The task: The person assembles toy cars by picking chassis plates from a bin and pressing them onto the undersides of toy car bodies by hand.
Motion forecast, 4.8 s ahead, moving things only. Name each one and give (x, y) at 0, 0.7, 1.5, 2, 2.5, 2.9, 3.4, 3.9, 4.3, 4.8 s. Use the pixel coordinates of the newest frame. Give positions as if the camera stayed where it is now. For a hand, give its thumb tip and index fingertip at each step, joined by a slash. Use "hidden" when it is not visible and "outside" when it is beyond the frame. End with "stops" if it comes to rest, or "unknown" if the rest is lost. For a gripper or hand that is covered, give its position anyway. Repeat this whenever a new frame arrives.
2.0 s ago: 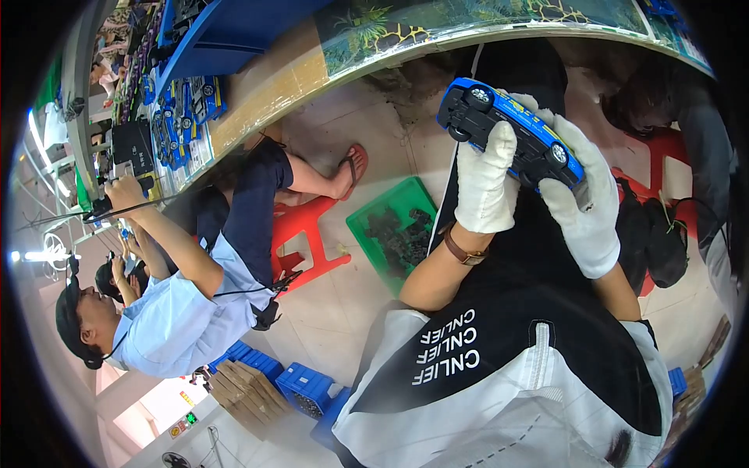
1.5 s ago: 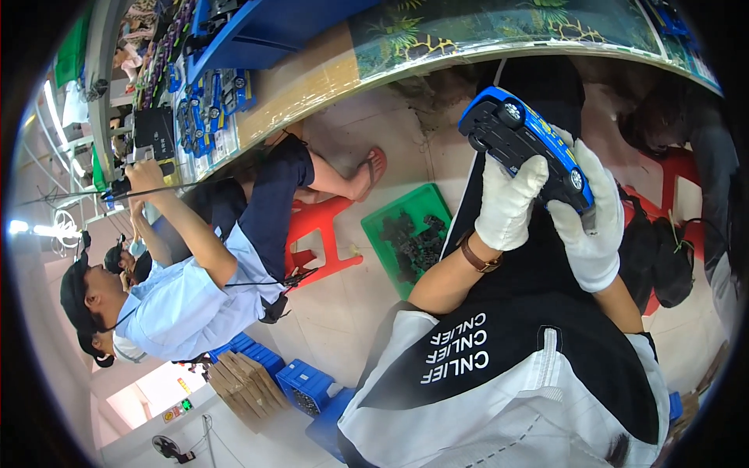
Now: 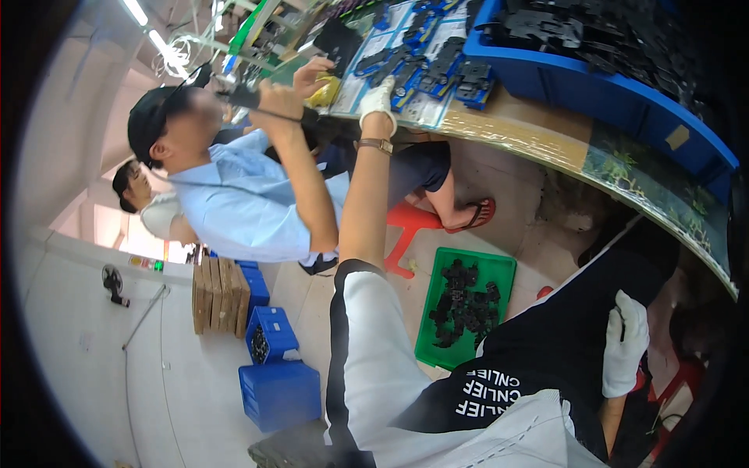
blue toy car body: hidden hidden (646, 263) (636, 264) (645, 274) (649, 287) (646, 289) (646, 290) (644, 286) (638, 280)
black chassis plate: hidden hidden hidden hidden hidden hidden (631, 17) hidden hidden (713, 126)
left hand: (388, 79)/(388, 77) (493, 152)/(490, 132) (606, 231)/(656, 243) (595, 231)/(645, 242) (610, 235)/(656, 250) (622, 243)/(661, 258) (621, 244)/(659, 263) (622, 241)/(660, 263) (621, 241)/(657, 257) (605, 237)/(648, 253)

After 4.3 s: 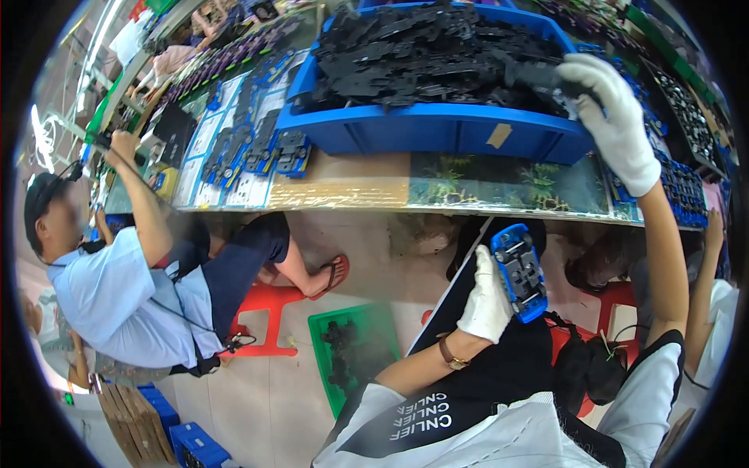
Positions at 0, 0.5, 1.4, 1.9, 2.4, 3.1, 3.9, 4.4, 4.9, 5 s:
blue toy car body: (518, 273) (509, 271) (500, 258) (497, 261) stops
black chassis plate: (538, 77) (549, 111) (508, 261) (500, 263) stops
left hand: (477, 247)/(522, 243) (460, 251)/(510, 245) (457, 256)/(503, 235) (501, 264)/(507, 245) (496, 254)/(499, 239) (506, 262)/(505, 242) (501, 260)/(501, 236) (510, 261)/(503, 236) stops
right hand: (587, 98)/(573, 71) (575, 124)/(584, 121) (513, 293)/(529, 262) (518, 288)/(519, 261) (526, 294)/(532, 264) (535, 293)/(534, 266) (543, 285)/(533, 264) (538, 289)/(533, 266) (544, 284)/(531, 267) (539, 288)/(532, 267)

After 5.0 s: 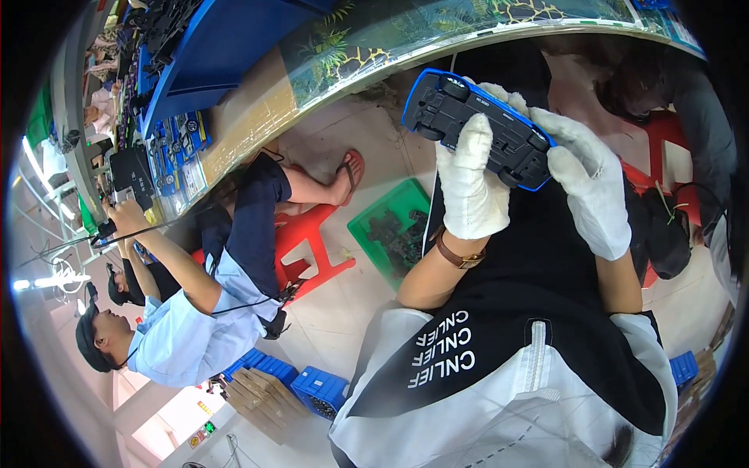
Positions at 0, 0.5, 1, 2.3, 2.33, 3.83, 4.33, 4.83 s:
blue toy car body: (480, 129) (487, 132) (482, 127) (490, 121) (491, 121) (514, 129) (485, 122) (512, 141)
black chassis plate: (479, 131) (487, 135) (479, 133) (496, 135) (497, 136) (648, 117) hidden hidden
left hand: (479, 123)/(467, 83) (488, 128)/(480, 91) (486, 122)/(474, 88) (466, 124)/(499, 96) (469, 124)/(502, 95) (533, 126)/(518, 97) (493, 112)/(496, 97) (458, 111)/(510, 105)
right hand: (555, 154)/(538, 118) (559, 155)/(545, 121) (553, 154)/(544, 118) (547, 169)/(560, 140) (551, 169)/(564, 142) (645, 163)/(623, 144) (568, 167)/(562, 161) (571, 175)/(569, 170)

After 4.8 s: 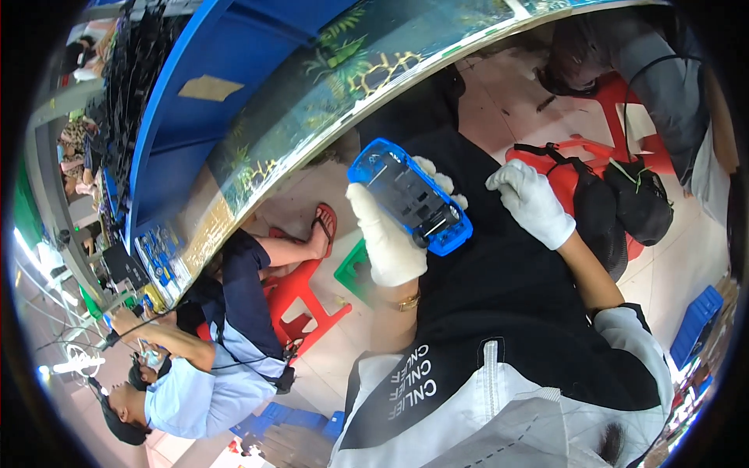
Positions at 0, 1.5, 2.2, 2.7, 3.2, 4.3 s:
blue toy car body: (410, 197) hidden hidden hidden hidden (330, 304)
black chassis plate: hidden hidden hidden hidden (554, 112) (538, 203)
left hand: (347, 190)/(404, 159) outside outside outside outside (305, 304)/(336, 264)
right hand: (509, 188)/(503, 186) (541, 130)/(534, 126) (524, 131)/(519, 129) (497, 194)/(495, 191) (536, 127)/(533, 124) (582, 288)/(589, 253)

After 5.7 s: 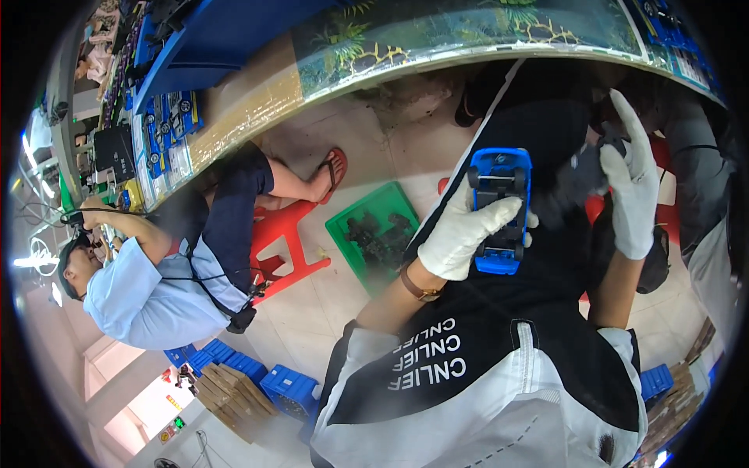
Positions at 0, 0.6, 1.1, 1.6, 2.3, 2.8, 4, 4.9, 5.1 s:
blue toy car body: (500, 211) (498, 187) (486, 170) (490, 161) (478, 151) (483, 148) (479, 158) (491, 170) (491, 169)
black chassis plate: (579, 181) (542, 274) (552, 267) (595, 200) (575, 192) (485, 153) (478, 160) (487, 178) (487, 178)
left hand: (518, 200)/(518, 174) (450, 143)/(517, 160) (503, 155)/(495, 136) (507, 148)/(501, 132) (414, 131)/(487, 124) (430, 147)/(497, 119) (477, 146)/(462, 121) (494, 160)/(490, 131) (494, 161)/(491, 130)
right hand: (605, 151)/(608, 110) (529, 287)/(537, 228) (551, 281)/(547, 233) (600, 219)/(600, 182) (562, 206)/(573, 157) (500, 182)/(494, 131) (513, 196)/(518, 147) (521, 209)/(535, 162) (515, 209)/(530, 163)

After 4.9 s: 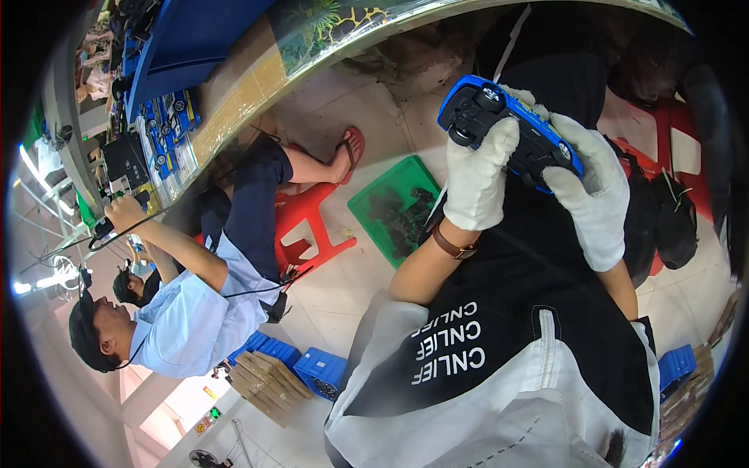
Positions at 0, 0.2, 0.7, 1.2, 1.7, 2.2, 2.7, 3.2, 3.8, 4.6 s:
blue toy car body: (511, 133) (511, 133) (535, 149) (528, 142) (470, 144) (305, 168) (216, 186) (168, 146) hidden hidden
black chassis plate: (508, 143) (507, 142) (522, 164) (523, 149) (466, 152) (305, 168) (215, 189) hidden hidden hidden
left hand: (514, 121)/(506, 90) (514, 122)/(507, 88) (549, 177)/(526, 112) (532, 143)/(513, 106) (457, 138)/(446, 112) (275, 175)/(289, 153) (194, 188)/(192, 177) (166, 142)/(172, 140) (139, 134)/(160, 104) (204, 61)/outside
right hand: (547, 176)/(560, 123) (541, 176)/(554, 124) (551, 172)/(565, 120) (550, 159)/(558, 125) (502, 162)/(492, 116) (382, 165)/(338, 132) (465, 62)/(448, 52) outside unknown

